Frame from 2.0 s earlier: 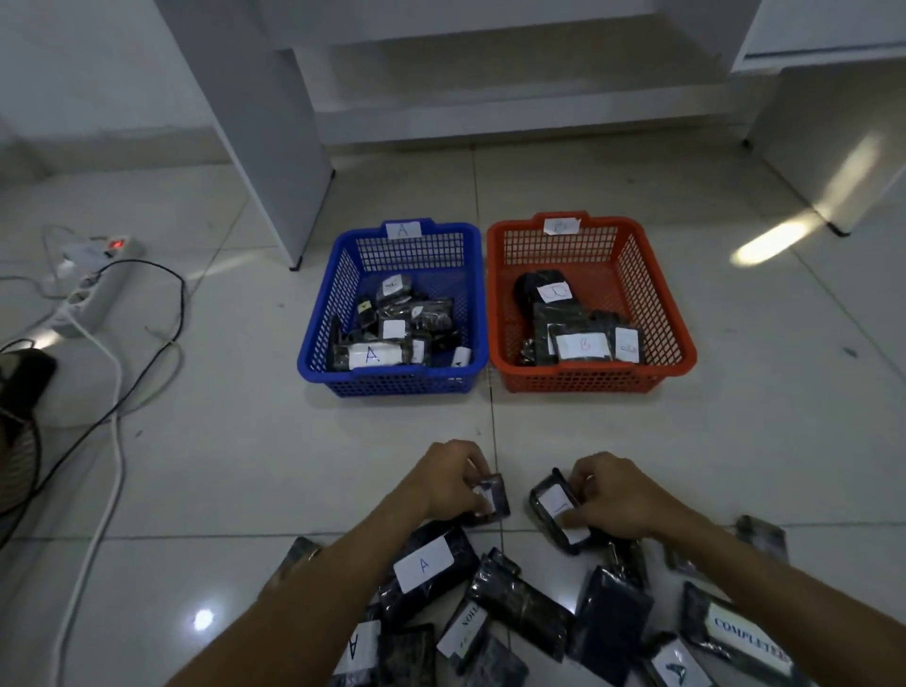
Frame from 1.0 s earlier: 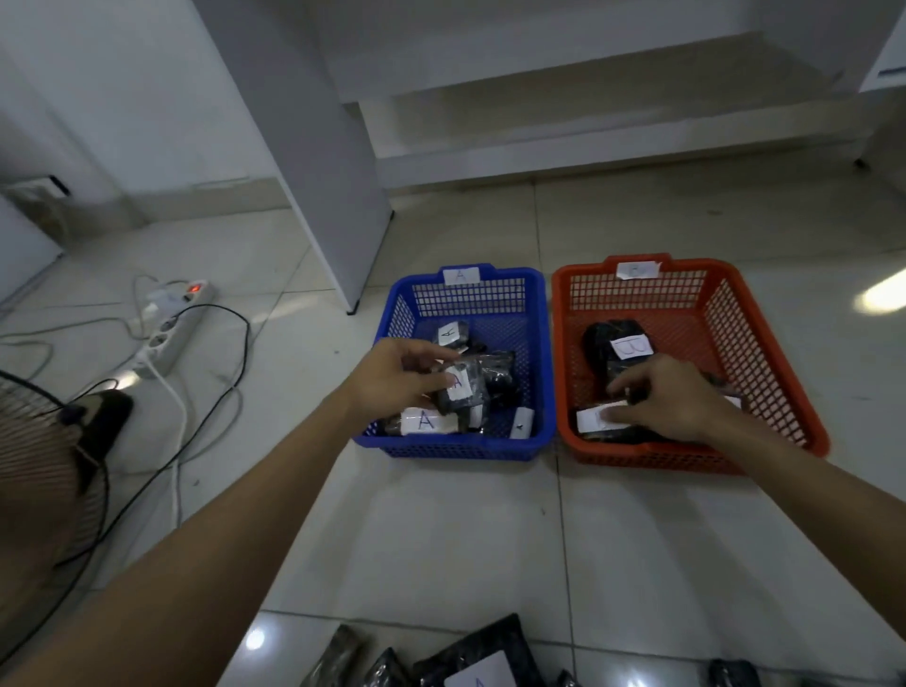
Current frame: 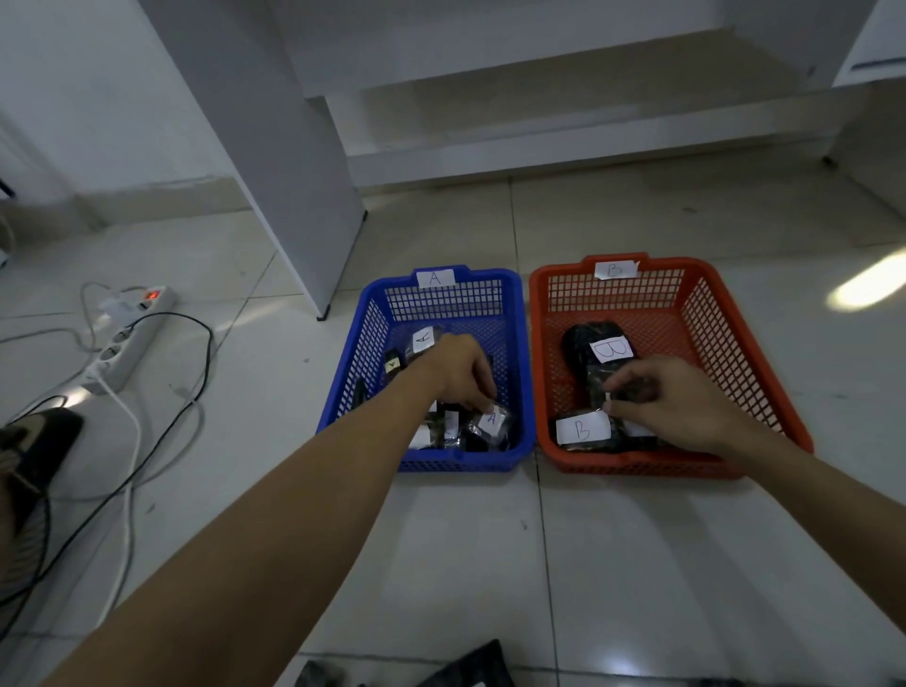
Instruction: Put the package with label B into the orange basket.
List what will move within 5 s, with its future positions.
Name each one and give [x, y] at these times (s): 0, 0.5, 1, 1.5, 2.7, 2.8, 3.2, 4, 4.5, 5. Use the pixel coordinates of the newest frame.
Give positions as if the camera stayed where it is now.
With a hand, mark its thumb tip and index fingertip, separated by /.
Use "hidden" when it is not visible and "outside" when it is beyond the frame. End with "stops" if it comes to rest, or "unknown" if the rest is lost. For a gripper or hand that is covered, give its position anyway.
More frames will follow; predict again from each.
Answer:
large black package labeled A: [474, 671] [474, 671] [468, 686] [475, 527] [461, 362] [471, 370] [482, 400] stops
long dark package labeled B: outside outside outside [612, 573] [651, 409] [650, 408] [647, 410] [645, 401] stops
narrow black package labeled A: outside outside outside outside outside outside outside outside outside [538, 555]
flat black package labeled B: outside outside outside outside outside outside outside outside outside [697, 508]
left hand: [491, 409]/[492, 394] [512, 579]/[509, 544] outside/[461, 667] [480, 525]/[486, 509] [459, 352]/[457, 345] [470, 360]/[469, 349] [473, 388]/[465, 375] [538, 626]/[508, 590] outside [525, 530]/[555, 526]
right hand: [605, 407]/[603, 391] [559, 615]/[569, 596] outside [625, 557]/[588, 554] [645, 408]/[665, 398] [649, 398]/[668, 394] [660, 393]/[671, 389] outside/[628, 661] outside [680, 549]/[701, 536]

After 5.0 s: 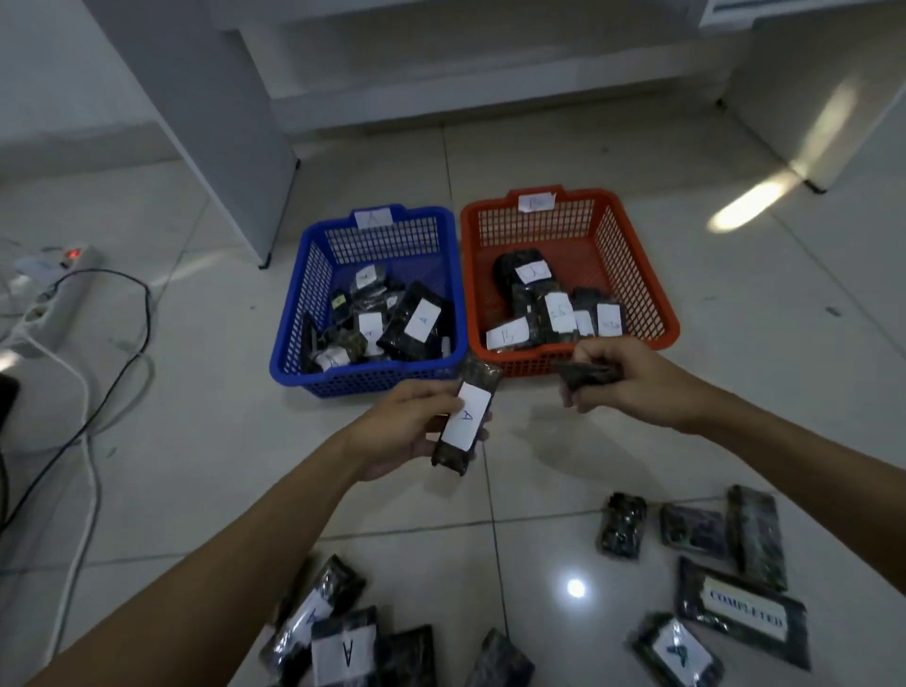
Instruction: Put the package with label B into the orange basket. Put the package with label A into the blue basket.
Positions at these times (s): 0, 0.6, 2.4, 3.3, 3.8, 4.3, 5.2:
narrow black package labeled A: [466, 415] [481, 349] [314, 328] stops
flat black package labeled B: [587, 374] [549, 335] [546, 311] stops
small package with red A label: [281, 585] [281, 585] [281, 585] [288, 572] [271, 508] [289, 395] [324, 324]
oblong shiny package labeled A: [311, 612] [311, 612] [311, 612] [304, 622] [337, 522] [392, 370] [348, 313]
left hand: [458, 406]/[483, 402] [470, 340]/[483, 329] [307, 308]/[306, 311] [300, 589]/[294, 541] [251, 498]/[291, 476] [287, 392]/[303, 355] [313, 326]/[308, 309]
right hand: [575, 405]/[589, 392] [567, 369]/[565, 334] [515, 279]/[513, 261] [322, 611]/[317, 560] [366, 511]/[369, 492] [417, 344]/[410, 345] [354, 295]/[355, 283]

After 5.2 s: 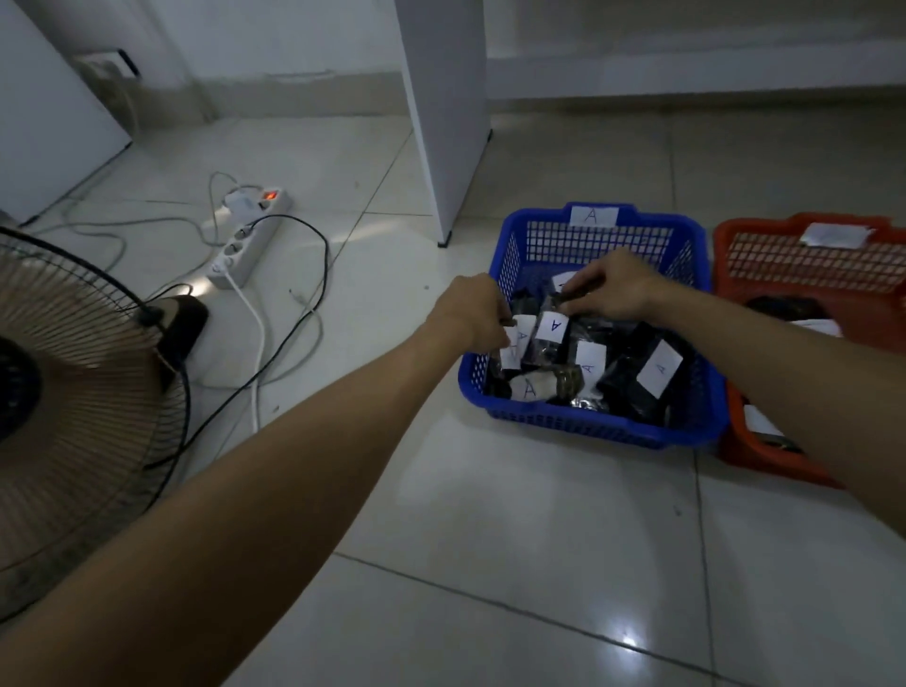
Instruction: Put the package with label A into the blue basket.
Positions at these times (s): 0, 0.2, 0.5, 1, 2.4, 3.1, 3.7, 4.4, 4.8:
square package labeled A: outside outside outside outside [696, 338] [597, 335] stops
flat black package labeled A: outside outside outside outside [513, 323] [531, 334] [532, 330] stops
black package labeled A: outside outside outside outside outside outside outside outside [608, 591]
long shiny package labeled B: outside outside outside outside outside outside outside outside [706, 638]
left hand: [512, 337]/[506, 314] [513, 331]/[503, 297] [504, 357]/[504, 330] outside [520, 304]/[530, 286] [545, 329]/[553, 302] [602, 434]/[612, 417] outside [600, 583]/[611, 592]
right hand: [566, 310]/[564, 294] [572, 304]/[572, 280] [585, 312]/[581, 294] outside [710, 357]/[698, 342] [599, 338]/[624, 338] [660, 505]/[662, 502] outside outside

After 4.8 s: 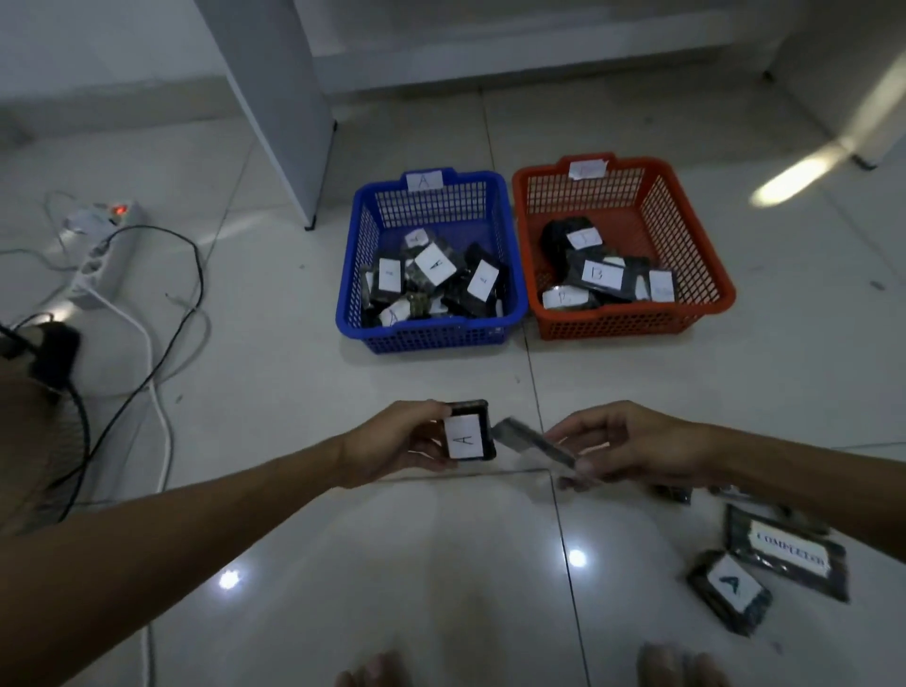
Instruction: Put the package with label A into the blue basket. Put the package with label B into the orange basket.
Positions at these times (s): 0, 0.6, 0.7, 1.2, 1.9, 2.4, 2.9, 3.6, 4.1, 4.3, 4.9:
black package labeled A: [467, 432] [460, 309] [456, 300] [429, 254] [372, 290] stops
long shiny package labeled B: [538, 446] [556, 317] [559, 308] [616, 246] [590, 270] stops
small black package labeled B: [672, 493] [672, 493] [672, 493] [672, 493] [672, 493] [672, 493] [671, 479] [608, 369] [530, 335] [538, 287] [655, 280]
small gray package labeled B: [741, 477] [741, 477] [741, 477] [741, 477] [741, 477] [741, 477] [739, 479] [690, 380] [629, 323] [649, 278] [684, 285]
left hand: [449, 415]/[465, 428] [459, 321]/[470, 309] [453, 311]/[461, 293] [418, 262]/[427, 246] [362, 289]/[356, 278] [528, 260]/[523, 246] [727, 481]/[675, 437] [600, 359]/[629, 350] [531, 330]/[542, 313] [540, 283]/[549, 261] [664, 261]/[658, 256]
right hand: [579, 476]/[547, 448] [571, 323]/[541, 315] [568, 317]/[543, 303] [618, 254]/[618, 245] [599, 264]/[609, 266] [672, 309]/[676, 308] [746, 507]/[727, 464] [704, 363]/[659, 367] [625, 325]/[607, 318] [646, 281]/[641, 272] [680, 277]/[698, 260]

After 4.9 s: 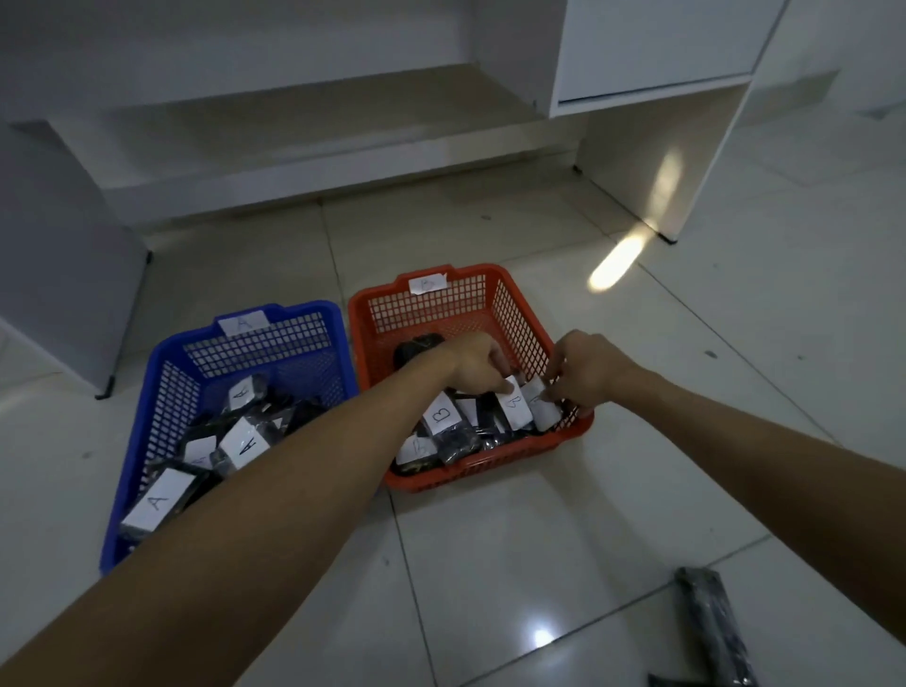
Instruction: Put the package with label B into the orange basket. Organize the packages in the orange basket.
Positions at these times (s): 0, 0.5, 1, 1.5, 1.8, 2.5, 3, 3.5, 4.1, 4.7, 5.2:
package labeled COMPLETED and B: outside outside outside [713, 676] [606, 591] [475, 402] [498, 402] stops
long olive package labeled B: [715, 626] [715, 626] [718, 629] [749, 564] [702, 515] [566, 418] [543, 396] stops
thick square package with green A label: outside outside outside outside outside outside outside outside outside [299, 426] [296, 483]
left hand: [514, 386]/[509, 378] [526, 391]/[524, 372] outside/[668, 673] [675, 679]/[677, 652] [567, 571]/[581, 563] [453, 405]/[461, 349] [494, 403]/[493, 347] [508, 431]/[514, 388] [460, 479]/[468, 443] [170, 391]/[181, 360] [118, 429]/[132, 396]
right hand: [535, 397]/[549, 371] [596, 401]/[612, 392] [695, 651]/[759, 645] [765, 564]/[732, 572] [718, 502]/[663, 499] [561, 424]/[562, 418] [547, 396]/[558, 386] [599, 495]/[622, 494] outside [298, 432]/[304, 421] [298, 467]/[297, 450]

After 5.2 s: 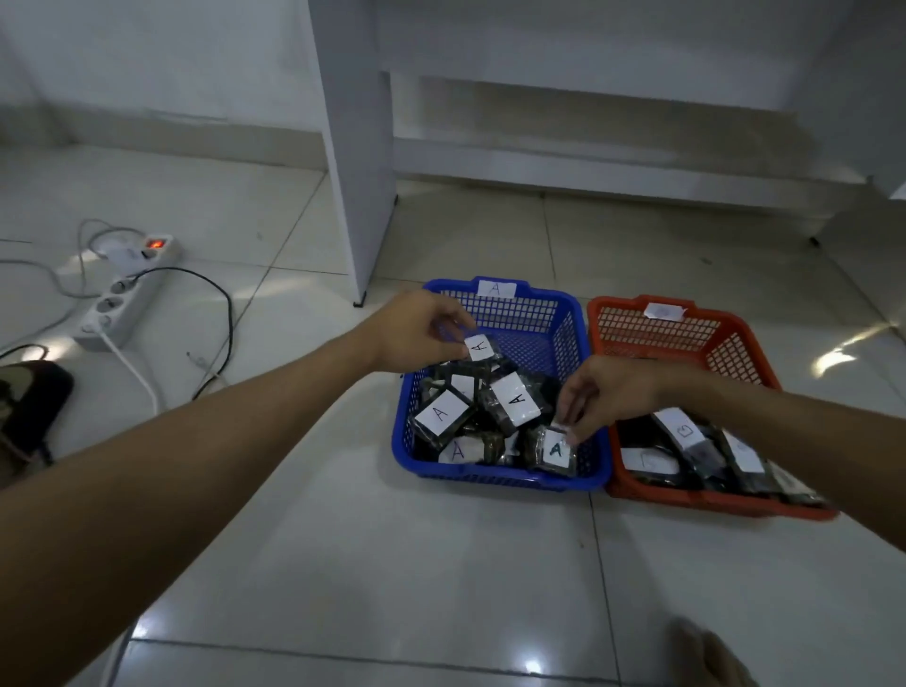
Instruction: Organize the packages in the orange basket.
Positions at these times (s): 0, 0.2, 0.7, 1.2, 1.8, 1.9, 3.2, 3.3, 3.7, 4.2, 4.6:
long shiny package labeled B: [685, 433] [685, 433] [685, 433] [685, 433] [685, 433] [685, 433] [678, 428] [675, 429] [667, 432] [710, 338] [668, 328]
rounded black package labeled B: [650, 380] [650, 380] [650, 380] [655, 379] [645, 376] [648, 365] [648, 344] [651, 343] [657, 341] [680, 321] hidden
left hand: [463, 352]/[472, 330] [460, 319]/[466, 297] [545, 237]/[551, 224] [622, 364]/[652, 342] [625, 375]/[658, 358] [625, 363]/[656, 340] [642, 346]/[647, 327] [642, 345]/[650, 325] [645, 357]/[654, 340] [702, 332]/[692, 327] [670, 335]/[659, 325]
right hand: [569, 438]/[558, 421] [563, 346]/[556, 341] [583, 261]/[576, 264] [668, 375]/[684, 378] [664, 393]/[668, 400] [667, 387]/[671, 385] [676, 411]/[666, 414] [669, 413]/[665, 414] [665, 425]/[673, 421] [728, 343]/[714, 348] [717, 383]/[703, 367]

